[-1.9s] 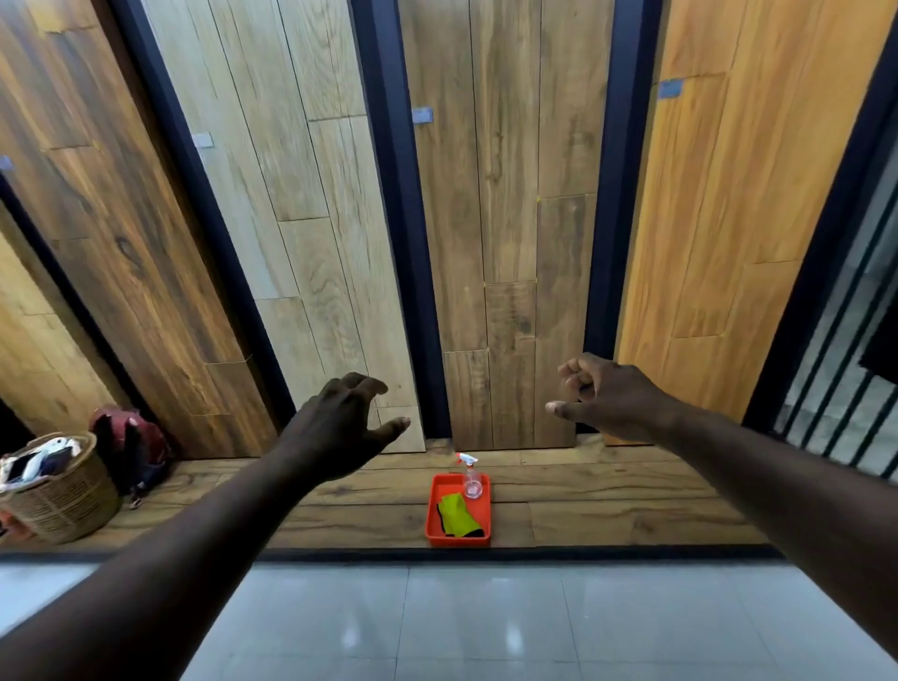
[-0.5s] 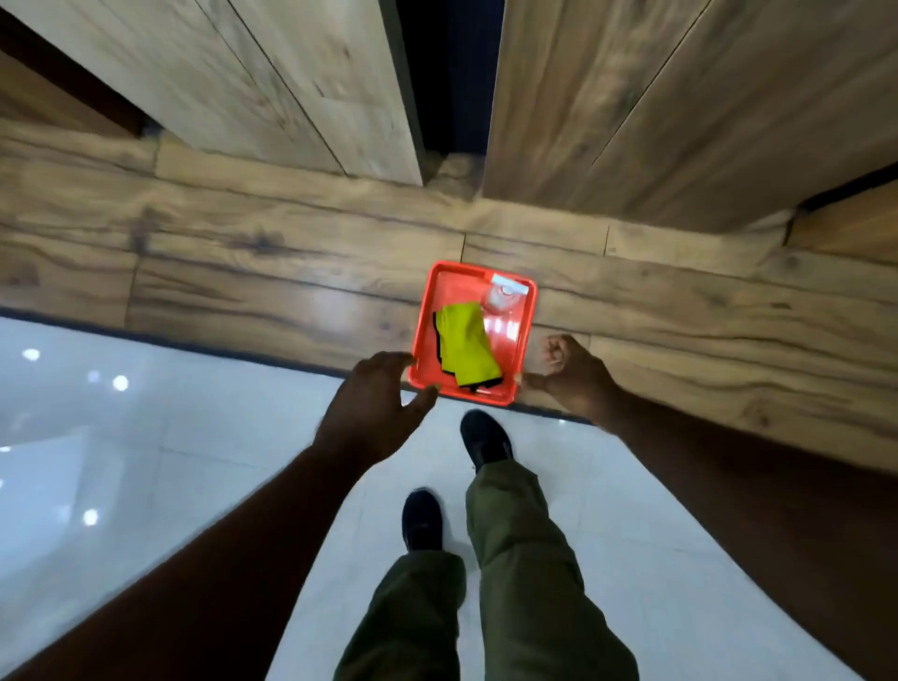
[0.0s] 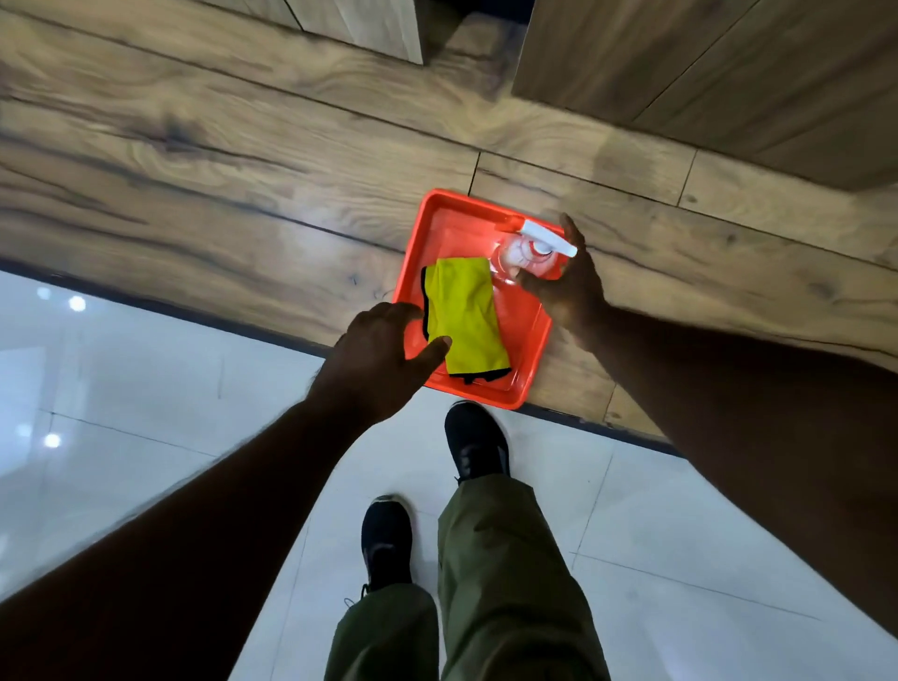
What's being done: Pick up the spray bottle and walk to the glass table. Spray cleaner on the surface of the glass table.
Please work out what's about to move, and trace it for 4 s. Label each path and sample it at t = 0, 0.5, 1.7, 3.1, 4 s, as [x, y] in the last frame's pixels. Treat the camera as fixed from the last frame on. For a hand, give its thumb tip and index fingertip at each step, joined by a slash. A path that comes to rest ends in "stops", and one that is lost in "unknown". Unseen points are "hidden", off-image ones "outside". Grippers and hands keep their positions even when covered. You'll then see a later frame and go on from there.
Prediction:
clear spray bottle with white and red trigger: [530, 251] [525, 325] hidden hidden hidden
left hand: [449, 342]/[417, 316] [246, 512]/[213, 425] unknown
right hand: [509, 271]/[547, 237] [495, 316]/[547, 278] unknown

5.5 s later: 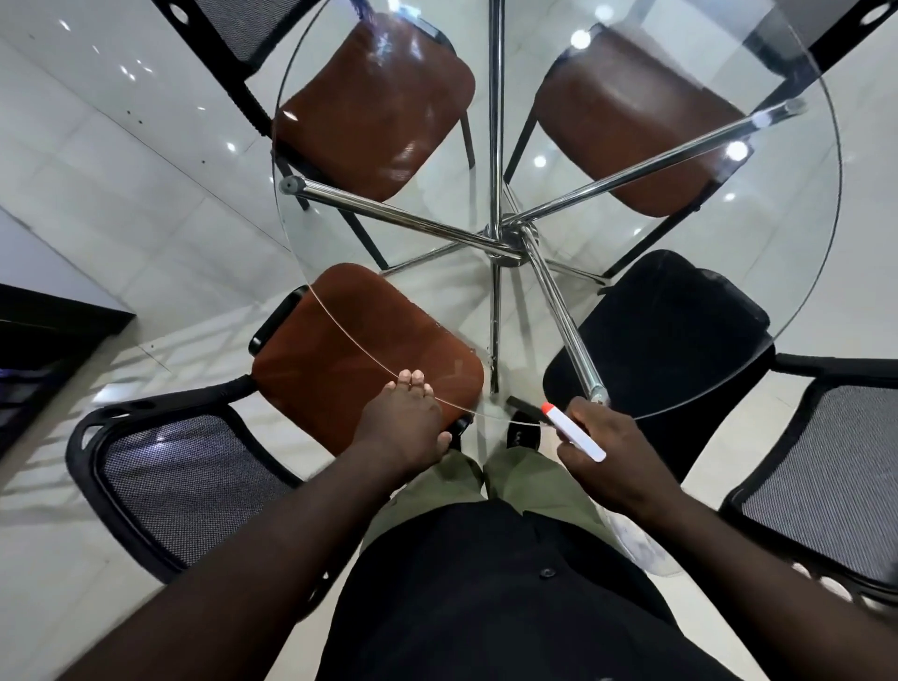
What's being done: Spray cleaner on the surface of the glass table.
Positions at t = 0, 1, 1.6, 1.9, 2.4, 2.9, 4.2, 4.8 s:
clear spray bottle with white and red trigger: [615, 498] [665, 471] [600, 382] [584, 372] [538, 339] [462, 367] [727, 520] [759, 442]
left hand: [447, 429]/[425, 376] [478, 389]/[458, 362] [450, 378]/[437, 352] [431, 375]/[419, 351] [408, 394]/[396, 372] [362, 417]/[361, 400] [550, 419]/[553, 378] [579, 396]/[571, 358]
right hand: [567, 449]/[578, 445] [629, 405]/[641, 411] [562, 317]/[566, 318] [542, 312]/[546, 312] [484, 275]/[471, 264] [403, 319]/[411, 316] [705, 446]/[709, 450] [724, 377]/[732, 379]

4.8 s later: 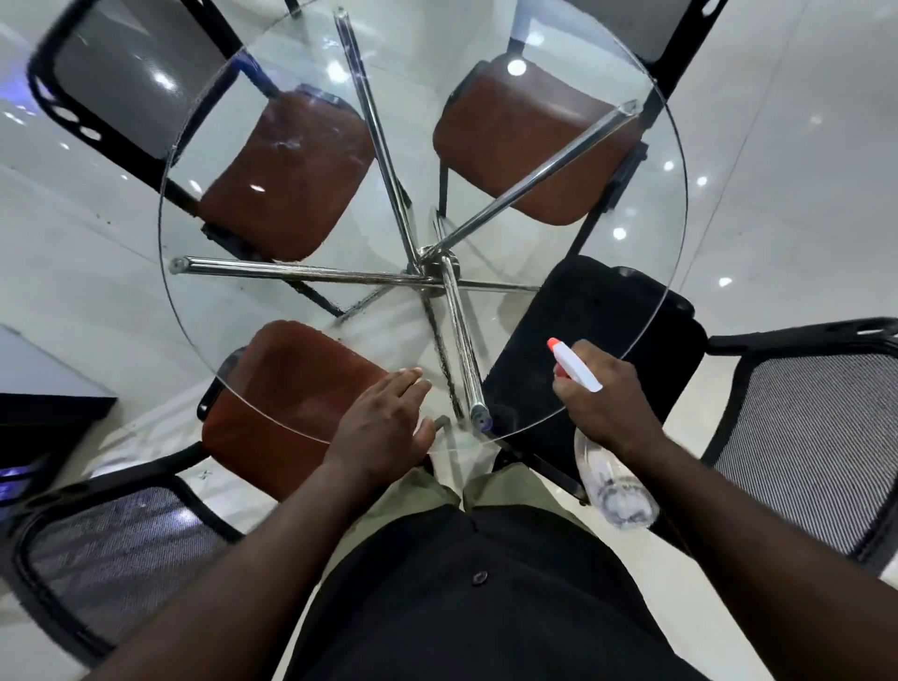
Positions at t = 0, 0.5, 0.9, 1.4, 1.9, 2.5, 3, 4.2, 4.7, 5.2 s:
clear spray bottle with white and red trigger: [600, 442] [559, 361] [614, 382] [643, 459] [679, 461] [690, 444] [664, 546] hidden hidden hidden
left hand: [429, 422]/[424, 385] [418, 414]/[411, 382] [439, 405]/[433, 370] [470, 401]/[466, 372] [490, 408]/[489, 373] [493, 420]/[492, 385] [467, 482]/[478, 438] unknown
right hand: [563, 382]/[568, 383] [513, 303]/[512, 301] [578, 320]/[583, 321] [614, 392]/[620, 395] [661, 389]/[669, 398] [668, 376]/[674, 379] [639, 465]/[647, 467] unknown

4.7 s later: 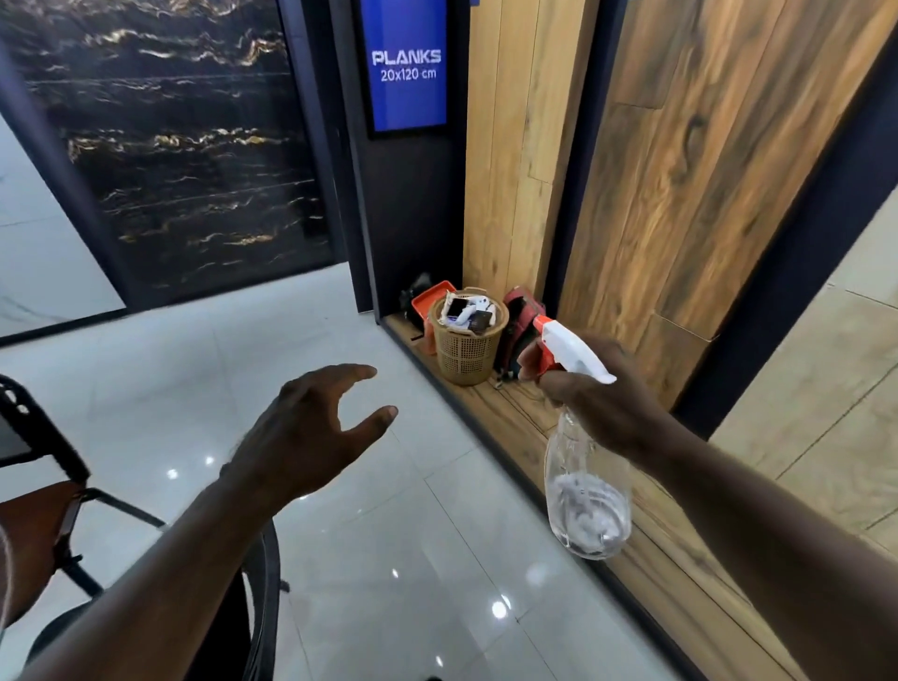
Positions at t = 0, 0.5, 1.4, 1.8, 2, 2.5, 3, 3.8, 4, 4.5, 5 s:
clear spray bottle with white and red trigger: [584, 449] [475, 297] [283, 248] [190, 250] [152, 254] [47, 307] outside outside outside outside outside
left hand: [393, 402]/[373, 357] [363, 286]/[349, 270] [201, 275]/[178, 283] [121, 288]/[95, 302] [90, 296]/[62, 313] [14, 371]/outside outside [14, 478]/outside [15, 480]/outside outside outside
right hand: [543, 383]/[523, 372] [451, 264]/[449, 258] [252, 239]/[239, 238] [159, 245]/[137, 248] [119, 254]/[98, 258] [17, 324]/outside outside outside outside outside outside

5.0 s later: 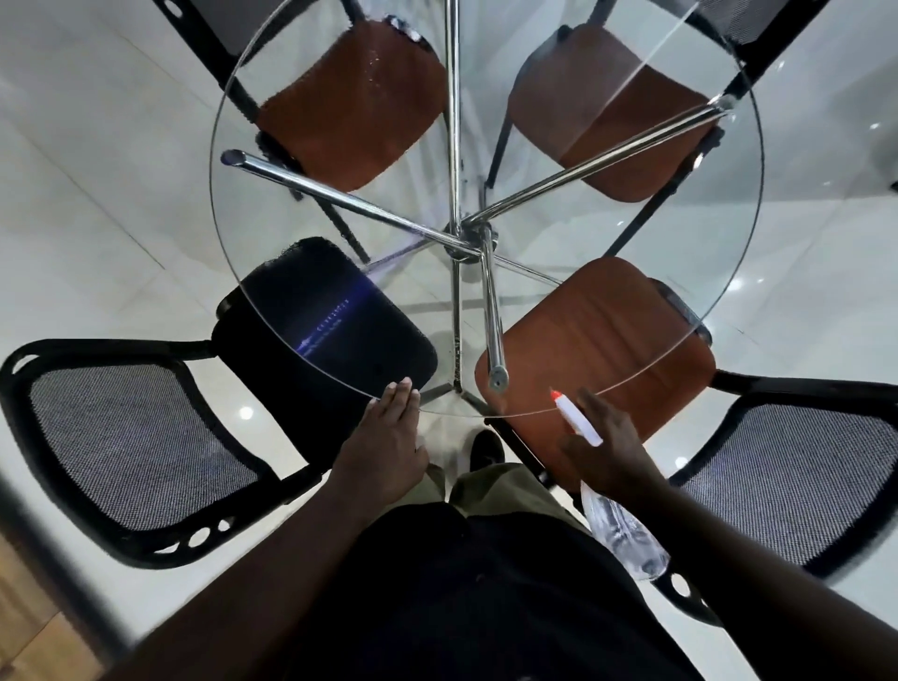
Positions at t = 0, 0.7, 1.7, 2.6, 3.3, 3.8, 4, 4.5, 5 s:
clear spray bottle with white and red trigger: [610, 494] [604, 453] [552, 301] [561, 423] [640, 483] [670, 486] [668, 477] [634, 383] [655, 392]
left hand: [428, 440]/[414, 382] [436, 421]/[423, 364] [419, 378]/[400, 327] [409, 406]/[389, 353] [461, 411]/[450, 353] [482, 407]/[476, 350] [482, 400]/[475, 342] [468, 400]/[454, 343] [476, 405]/[464, 346]
right hand: [569, 428]/[573, 418] [564, 391]/[571, 371] [515, 235]/[518, 225] [513, 364]/[516, 351] [602, 412]/[601, 395] [652, 411]/[664, 411] [644, 404]/[650, 394] [601, 313]/[607, 298] [640, 321]/[645, 289]

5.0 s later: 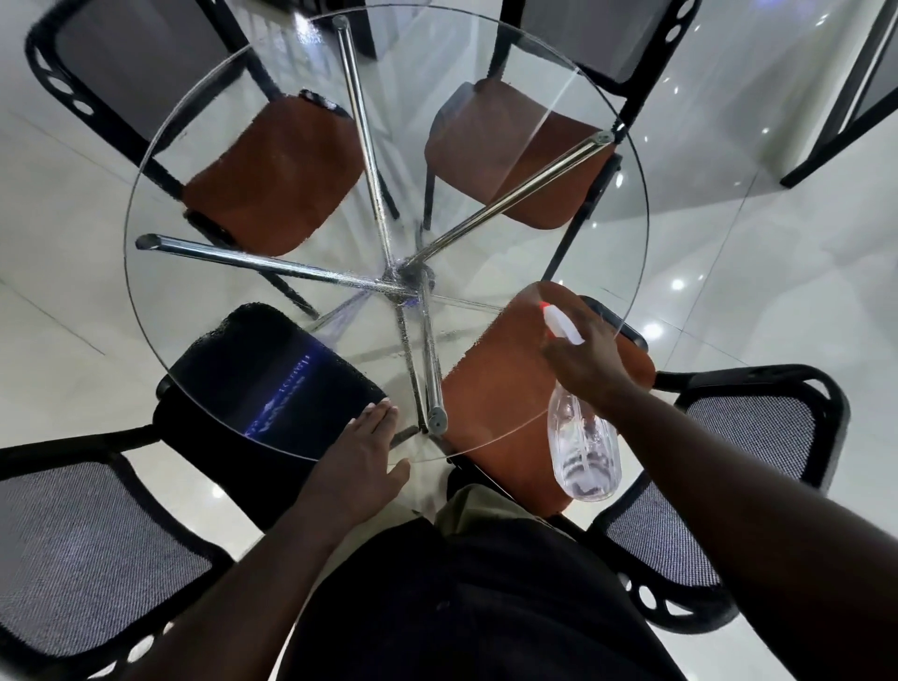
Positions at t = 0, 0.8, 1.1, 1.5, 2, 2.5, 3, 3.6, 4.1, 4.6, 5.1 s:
clear spray bottle with white and red trigger: [577, 410] [608, 503] [596, 500] [564, 530] outside hidden hidden hidden outside outside outside
left hand: [412, 452]/[394, 394] [449, 454]/[438, 395] [440, 457]/[435, 395] [408, 457]/[408, 393] [434, 481]/[459, 408] outside unknown
right hand: [550, 345]/[551, 314] [581, 431]/[586, 425] [568, 428]/[573, 416] [531, 443]/[537, 430] [631, 610]/[666, 555] unknown

